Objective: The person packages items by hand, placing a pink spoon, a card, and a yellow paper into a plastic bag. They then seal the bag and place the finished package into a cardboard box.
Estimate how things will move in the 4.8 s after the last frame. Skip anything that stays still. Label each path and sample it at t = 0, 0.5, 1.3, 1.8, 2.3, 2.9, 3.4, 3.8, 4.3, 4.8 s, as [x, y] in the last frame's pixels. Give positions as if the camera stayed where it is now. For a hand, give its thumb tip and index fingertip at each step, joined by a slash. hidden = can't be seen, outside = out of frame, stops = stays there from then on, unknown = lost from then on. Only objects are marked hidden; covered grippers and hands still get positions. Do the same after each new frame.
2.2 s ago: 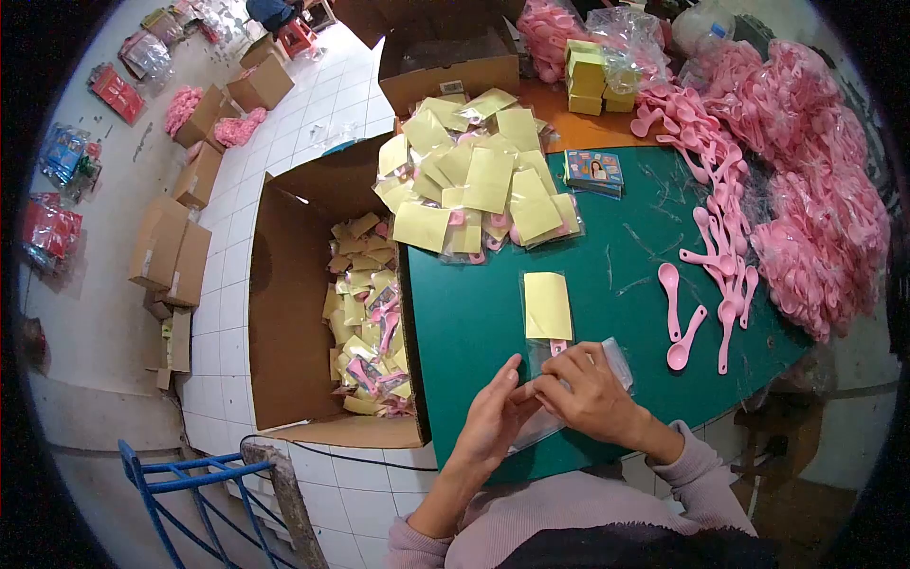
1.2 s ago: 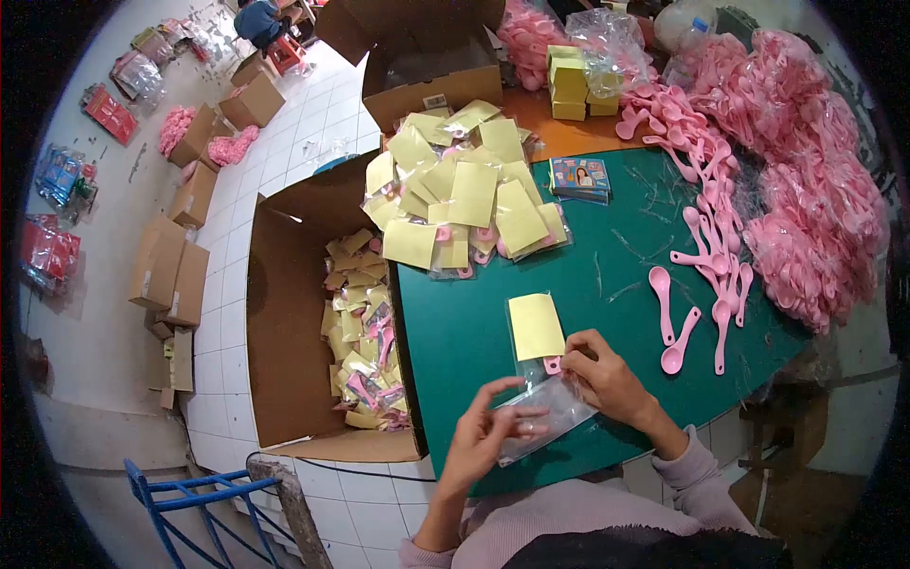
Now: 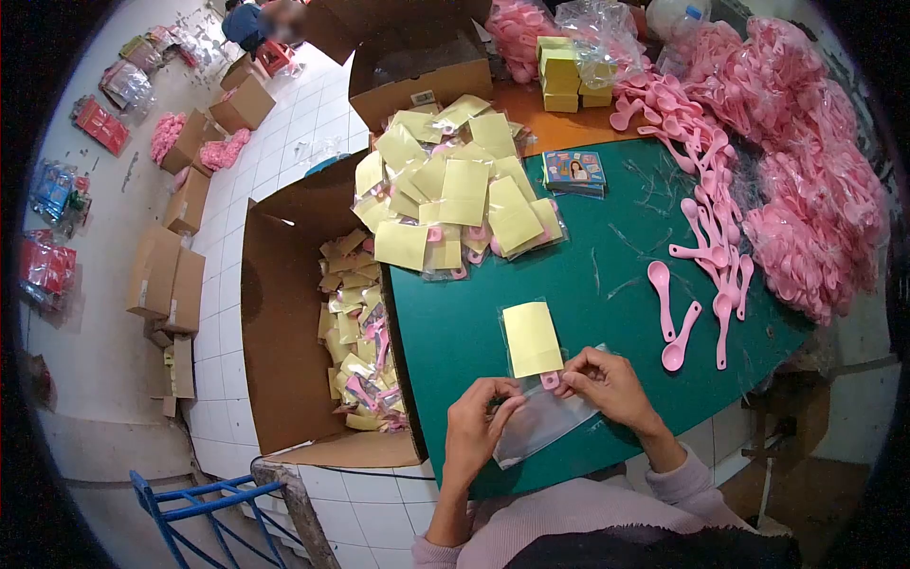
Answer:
clear packet with yellow card and pink spoon: [532, 343] [529, 345] [459, 226] stops
pink plastic spoon: [663, 297] [663, 297] [669, 289] [627, 357] [594, 364] [532, 408] [517, 406] [525, 418] [550, 427] [562, 393]
picture card with yellow back: hidden [575, 169] [575, 169] [575, 169] [575, 169] [572, 168] [566, 233] [579, 342] [571, 374] [554, 363]
clear plastic bag: hidden hidden [571, 398] [556, 382] [555, 385] [526, 375] [520, 373] [534, 386] [555, 392] [559, 368]
left hand: [520, 398]/[513, 391] [514, 388]/[502, 372] [568, 384]/[566, 367] [541, 375]/[534, 364] [555, 378]/[552, 352] [527, 337]/[554, 339] [522, 335]/[543, 333] [534, 348]/[552, 346] [551, 384]/[537, 332] [515, 386]/[503, 344]
right hand: [567, 377]/[568, 377] [564, 370]/[565, 371] [670, 306]/[674, 294] [646, 341]/[644, 327] [622, 337]/[634, 319] [584, 175]/[589, 180] [592, 215]/[594, 206] [602, 318]/[605, 298] [582, 376]/[583, 362] [595, 360]/[594, 350]

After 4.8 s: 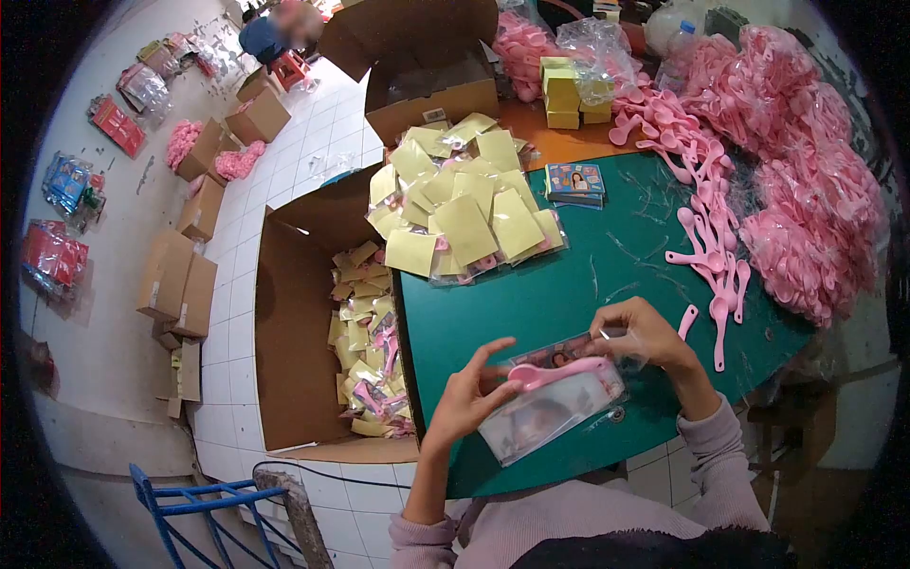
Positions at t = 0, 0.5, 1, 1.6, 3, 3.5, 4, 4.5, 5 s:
pink plastic spoon: [682, 330] [682, 330] [682, 330] [682, 330] [682, 330] [675, 336] [630, 328] [607, 345] [587, 355]
picture card with yellow back: [552, 357] [520, 328] [522, 332] [517, 340] [521, 356] [469, 197] stops
clear plastic bag: [557, 364] [520, 337] [521, 341] [515, 351] [522, 352] [471, 204] stops
left hand: [515, 380]/[505, 342] [519, 401]/[504, 366] [520, 407]/[506, 372] [514, 400]/[522, 389] [520, 405]/[508, 384] [535, 351]/[523, 318] [558, 378]/[550, 368] [544, 380]/[542, 381] [539, 378]/[537, 376]
right hand: [591, 356]/[591, 347] [554, 409]/[549, 387] [546, 424]/[546, 408] [640, 281]/[640, 264] [556, 383]/[560, 370] [690, 321]/[681, 305] [666, 330]/[667, 318] [643, 330]/[644, 318] [630, 327]/[631, 317]

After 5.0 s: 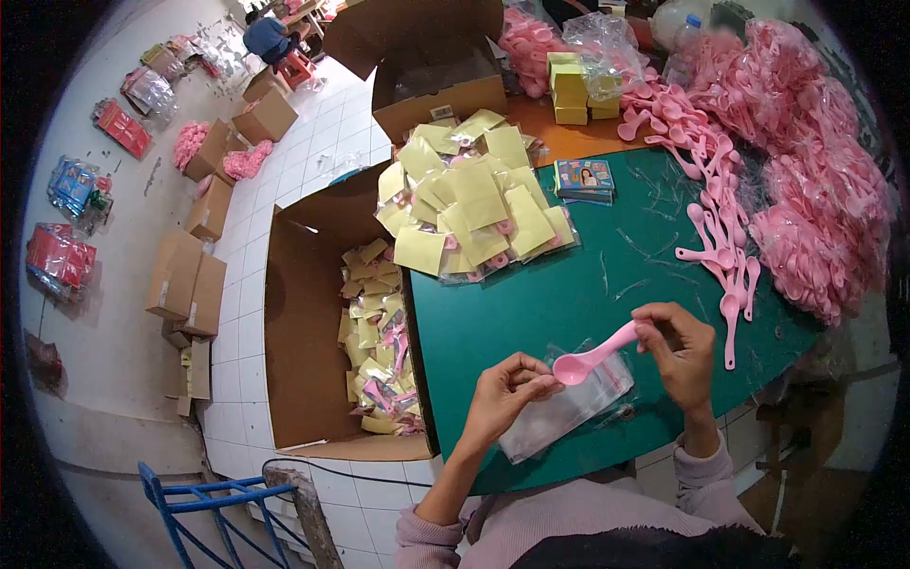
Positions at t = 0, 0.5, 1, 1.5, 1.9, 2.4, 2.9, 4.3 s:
pink plastic spoon: [597, 354] [564, 362] [523, 380] [527, 378] [529, 389] [544, 400] [550, 374] [495, 364]
picture card with yellow back: [478, 195] [478, 195] [478, 195] [478, 195] [478, 195] [478, 195] [478, 195] [479, 157]
picture card with yellow back: [583, 176] [583, 176] [585, 175] [578, 235] [576, 292] [570, 357] [556, 357] [503, 338]
clear plastic bag: [479, 199] [479, 199] [479, 199] [479, 199] [479, 199] [479, 199] [479, 199] [478, 161]
clear plastic bag: [557, 384] [553, 369] [520, 353] [528, 360] [534, 372] [553, 384] [559, 365] [512, 332]
pile of yellow card packets: [473, 195] [473, 195] [473, 195] [473, 195] [473, 195] [473, 195] [473, 195] [455, 181]
left hand: [549, 376]/[547, 374] [547, 362]/[568, 368] [509, 323]/[534, 324] [522, 321]/[545, 322] [536, 331]/[553, 339] [569, 360]/[568, 328] [523, 391]/[522, 346] [456, 372]/[470, 368]
right hand: [640, 325]/[641, 314] [591, 313]/[593, 308] [604, 165]/[614, 160] [613, 226]/[612, 211] [614, 274]/[609, 262] [580, 361]/[581, 340] [593, 344]/[592, 332] [470, 207]/[462, 173]

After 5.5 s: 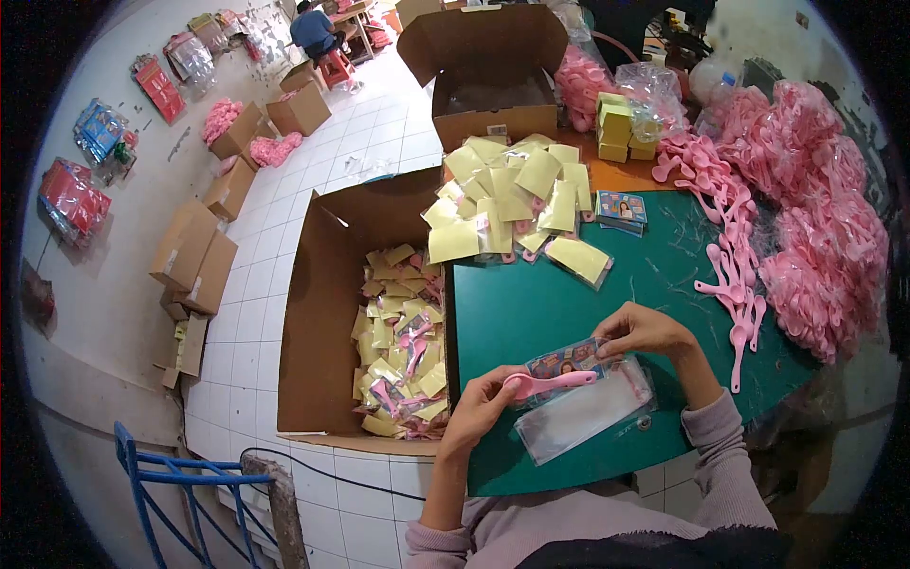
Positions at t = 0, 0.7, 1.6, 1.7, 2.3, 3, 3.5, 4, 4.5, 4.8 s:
pink plastic spoon: [549, 383] [540, 379] [546, 377] [546, 376] [570, 374] [577, 372] [581, 375] [571, 370] [568, 369] [575, 372]
picture card with yellow back: [563, 364] [556, 363] [566, 361] [567, 363] [585, 357] [596, 354] stops
clear plastic bag: [567, 368] [560, 366] [575, 361] [575, 363] [589, 361] stops
left hand: [519, 379]/[529, 375] [521, 374]/[521, 368] [528, 368]/[525, 370] [530, 367]/[527, 368] [548, 375]/[550, 359] [550, 376]/[554, 361] [553, 373]/[554, 360] [552, 369]/[551, 355] [547, 367]/[547, 356] [556, 373]/[556, 356]
right hand: [600, 359]/[595, 356] [603, 351]/[595, 350] [615, 353]/[611, 339] [614, 353]/[608, 336] [609, 358]/[607, 354] [611, 357]/[608, 351] [612, 362]/[618, 358] [609, 364]/[602, 356] [604, 361]/[597, 353] [600, 359]/[606, 358]

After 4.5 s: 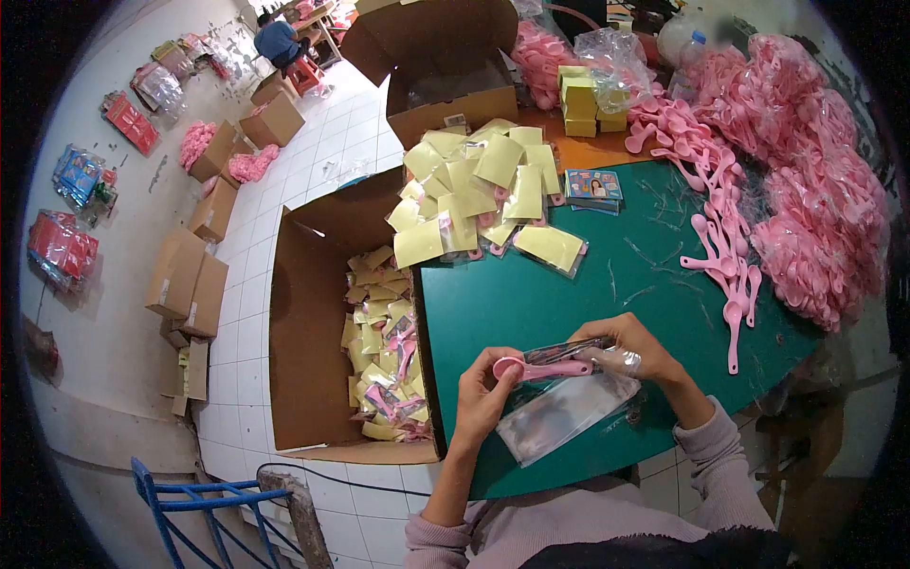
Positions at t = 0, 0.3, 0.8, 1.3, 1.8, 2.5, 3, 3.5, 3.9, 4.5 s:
pink plastic spoon: [540, 370] [549, 372] [544, 374] [548, 371] [544, 374] [558, 340] [556, 345] [553, 350] [561, 356] [571, 362]
picture card with yellow back: [563, 351] [567, 349] [559, 359] [559, 355] [550, 362] [543, 302] [541, 303] [537, 315] [546, 309] [557, 326]
clear plastic bag: [569, 358] [570, 356] [566, 364] [563, 360] [558, 364] [544, 312] [543, 312] [539, 325] [549, 319] [558, 333]
left hand: [519, 368]/[519, 356] [528, 374]/[529, 356] [522, 371]/[521, 356] [533, 380]/[529, 353] [525, 373]/[520, 350] [544, 363]/[546, 345] [531, 374]/[517, 344] [528, 371]/[515, 334] [539, 372]/[557, 365] [543, 383]/[536, 376]
right hand: [578, 360]/[571, 350] [574, 357]/[582, 354] [572, 364]/[579, 360] [570, 355]/[577, 351] [573, 353]/[578, 344] [564, 366]/[548, 336] [546, 386]/[545, 368] [576, 401]/[573, 387] [580, 375]/[574, 343] [581, 366]/[587, 356]

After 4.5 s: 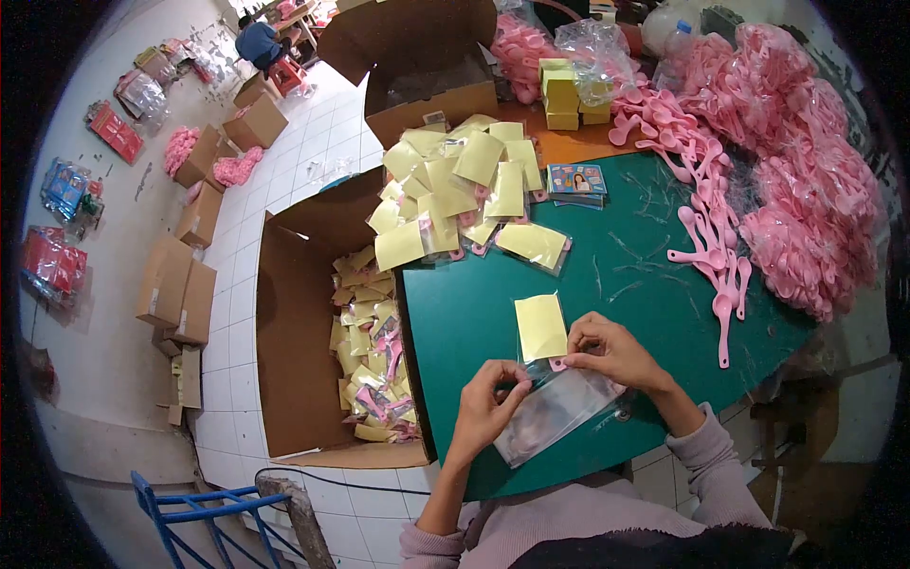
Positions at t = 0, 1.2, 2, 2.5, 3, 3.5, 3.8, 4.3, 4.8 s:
pink plastic spoon: [556, 363] [521, 342] [504, 285] stops
pink plastic spoon: [697, 257] [697, 257] [656, 294] [610, 333] [578, 372] [561, 365] [465, 392] [490, 374] [533, 397]
picture card with yellow back: [540, 327] [504, 302] [480, 258] stops
picture card with yellow back: [576, 181] [576, 181] [576, 181] [576, 181] [576, 181] [576, 181] [577, 179] [565, 218] [570, 361]
clear plastic bag: [542, 334] [507, 309] [483, 264] stops
clear plastic bag: hidden [560, 403] [575, 400] [565, 387] [568, 375] [560, 360] [461, 385] [507, 348] [553, 379]
left hand: [528, 384]/[521, 377] [498, 350]/[487, 315] [574, 372]/[567, 358] [550, 370]/[547, 360] [563, 369]/[569, 355] [534, 367]/[558, 355] [410, 376]/[458, 352] [493, 323]/[516, 320] [562, 351]/[559, 317]
right hand: [566, 366]/[572, 355] [615, 318]/[604, 296] [682, 282]/[684, 271] [637, 316]/[646, 302] [603, 340]/[612, 321] [652, 239]/[646, 243] [602, 171]/[606, 166] [593, 209]/[592, 201] [580, 354]/[576, 333]

